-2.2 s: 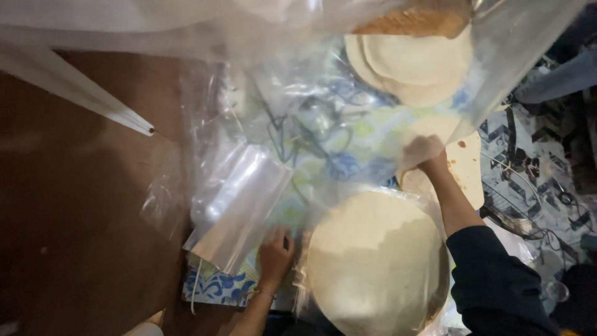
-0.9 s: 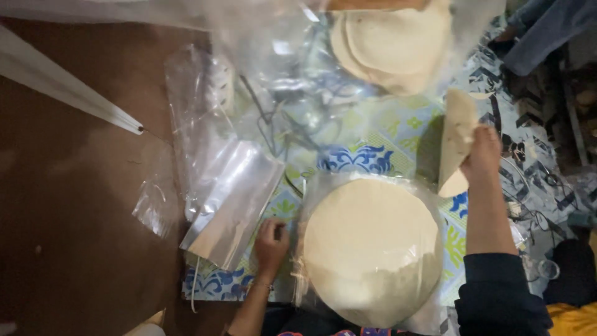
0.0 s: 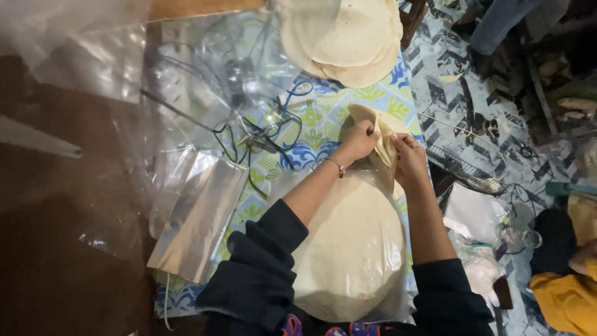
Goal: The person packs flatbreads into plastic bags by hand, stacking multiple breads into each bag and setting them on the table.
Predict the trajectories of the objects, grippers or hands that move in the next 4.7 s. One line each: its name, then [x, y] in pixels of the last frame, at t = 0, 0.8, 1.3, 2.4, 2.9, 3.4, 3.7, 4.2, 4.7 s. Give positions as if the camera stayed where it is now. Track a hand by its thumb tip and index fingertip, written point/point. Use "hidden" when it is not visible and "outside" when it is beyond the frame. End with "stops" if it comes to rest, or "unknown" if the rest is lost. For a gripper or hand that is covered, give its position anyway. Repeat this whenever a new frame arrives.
pale round flatbread: [385, 145] [376, 151] [370, 150] hidden [353, 252] [346, 247] stops
clear plastic sheet: hidden hidden hidden hidden hidden hidden hidden [202, 222] [324, 258]
left hand: [380, 132]/[372, 133] [373, 136]/[371, 142] [365, 136]/[360, 141] [394, 228]/[396, 173] [310, 256]/[300, 235] [290, 252]/[283, 240] [271, 242]/[261, 229] [178, 202]/[176, 202] [286, 276]/[273, 277]
right hand: [394, 136]/[393, 137] [377, 139]/[377, 141] [374, 138]/[371, 139] unknown

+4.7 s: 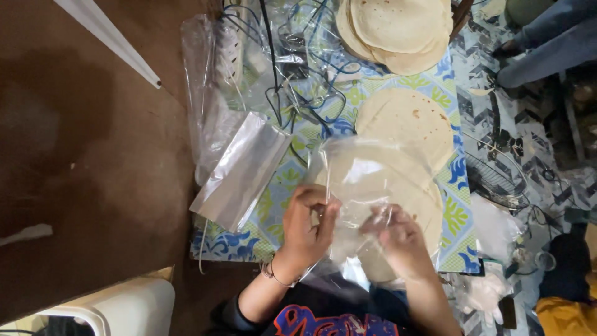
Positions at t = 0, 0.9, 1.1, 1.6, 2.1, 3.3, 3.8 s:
lightly speckled flatbread: [405, 128] [405, 128] [405, 128] [405, 128] [405, 128] [402, 141] [426, 133]
clear plastic sheet: [366, 205] [381, 216] [377, 213] [376, 214] [385, 204] stops
left hand: [336, 205]/[326, 202] [332, 185]/[326, 177] [332, 171]/[320, 158] [322, 229]/[304, 193] [308, 237]/[291, 197] [373, 137]/[376, 130] [425, 139]/[411, 137]
right hand: [387, 233]/[375, 208] [448, 228]/[448, 225] [439, 221]/[442, 226] [440, 254]/[437, 257] [448, 266]/[461, 248] [438, 157]/[452, 155] [423, 159]/[423, 153]

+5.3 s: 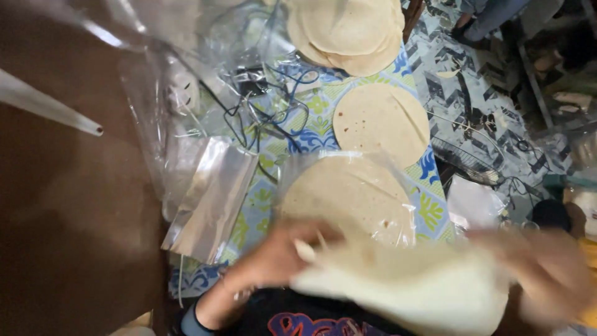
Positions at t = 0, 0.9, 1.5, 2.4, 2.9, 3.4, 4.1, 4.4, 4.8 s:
creased pale flatbread: [406, 280] [342, 235] [337, 234] stops
clear plastic sheet: hidden hidden hidden [209, 204] [207, 201] [208, 199] [294, 217] [332, 225] [336, 226]
left hand: [330, 265]/[336, 242] [298, 257]/[290, 229] [293, 258]/[281, 232] [226, 217]/[206, 206] [218, 215]/[206, 203] [197, 203]/[193, 195] [194, 260]/[203, 255] [242, 215]/[247, 219] [288, 230]/[273, 212]

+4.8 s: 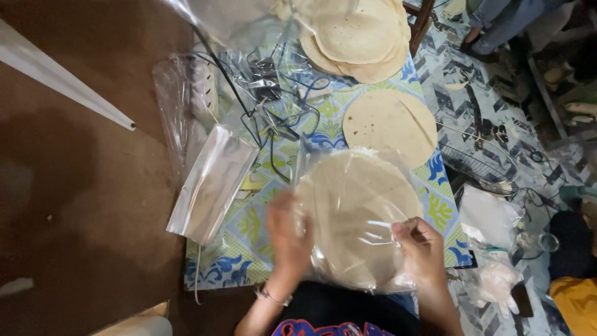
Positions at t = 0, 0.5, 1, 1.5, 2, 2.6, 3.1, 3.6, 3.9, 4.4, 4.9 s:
flatbread with large brown spots: [390, 129] [390, 129] [390, 129] [390, 129] [390, 129] [390, 129] [390, 129] [390, 129] [395, 134] [432, 107] [438, 129]
clear plastic sheet: [354, 215] [354, 216] [445, 212] [381, 263] [360, 216] [358, 218] stops
left hand: [310, 216]/[296, 198] [291, 210]/[292, 206] [197, 183]/[186, 170] [341, 256]/[329, 210] [310, 211]/[307, 209] [301, 254]/[294, 236] [317, 224]/[305, 206] [290, 218]/[276, 204] [283, 205]/[275, 193] [356, 164]/[359, 149] [448, 166]/[431, 122]
right hand: [398, 229]/[397, 231] [407, 233]/[417, 239] [483, 225]/[467, 230] [474, 293]/[464, 286] [416, 189]/[420, 198] [426, 243]/[425, 220] [424, 211]/[435, 195] [431, 176]/[437, 174] [420, 154]/[431, 150] [429, 114]/[441, 99] [444, 147]/[453, 127]

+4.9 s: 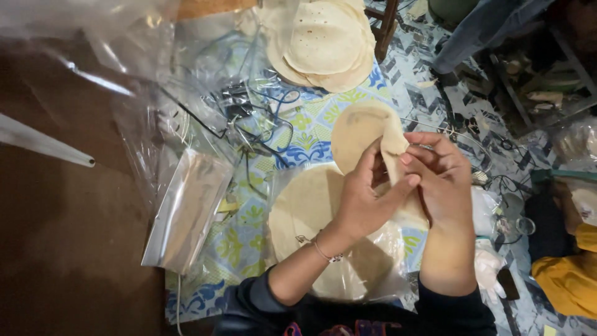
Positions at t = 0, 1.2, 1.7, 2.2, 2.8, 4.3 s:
flatbread with large brown spots: [382, 154] [254, 298] outside [337, 249] [337, 228] [336, 230]
lightly speckled flatbread: hidden [508, 193] [360, 138] [357, 134] stops
left hand: [410, 176]/[392, 133] [197, 297]/[217, 280] outside/[281, 333] [291, 193]/[294, 200] [296, 248]/[285, 226] [282, 224]/[282, 221]
right hand: [408, 155]/[414, 135] [531, 105]/[517, 103] [382, 148]/[377, 143] [395, 214]/[387, 212] [397, 226]/[400, 222] [401, 211]/[400, 205]

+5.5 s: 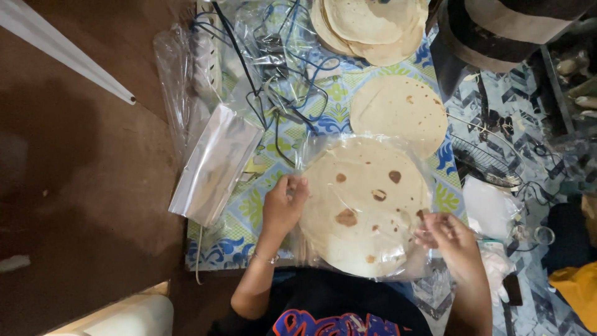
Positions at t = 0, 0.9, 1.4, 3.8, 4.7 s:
lightly speckled flatbread: [398, 115] [398, 115] [399, 121] [257, 225] [368, 212]
flatbread with small dark spots: hidden hidden hidden [526, 99] [418, 113]
left hand: [306, 182]/[299, 178] [307, 235]/[289, 201] [302, 270]/[285, 226] [270, 247]/[240, 202] [309, 180]/[318, 170]
right hand: [429, 223]/[426, 220] [428, 240]/[431, 226] [426, 153]/[444, 142] outside/[591, 83] [433, 200]/[435, 198]

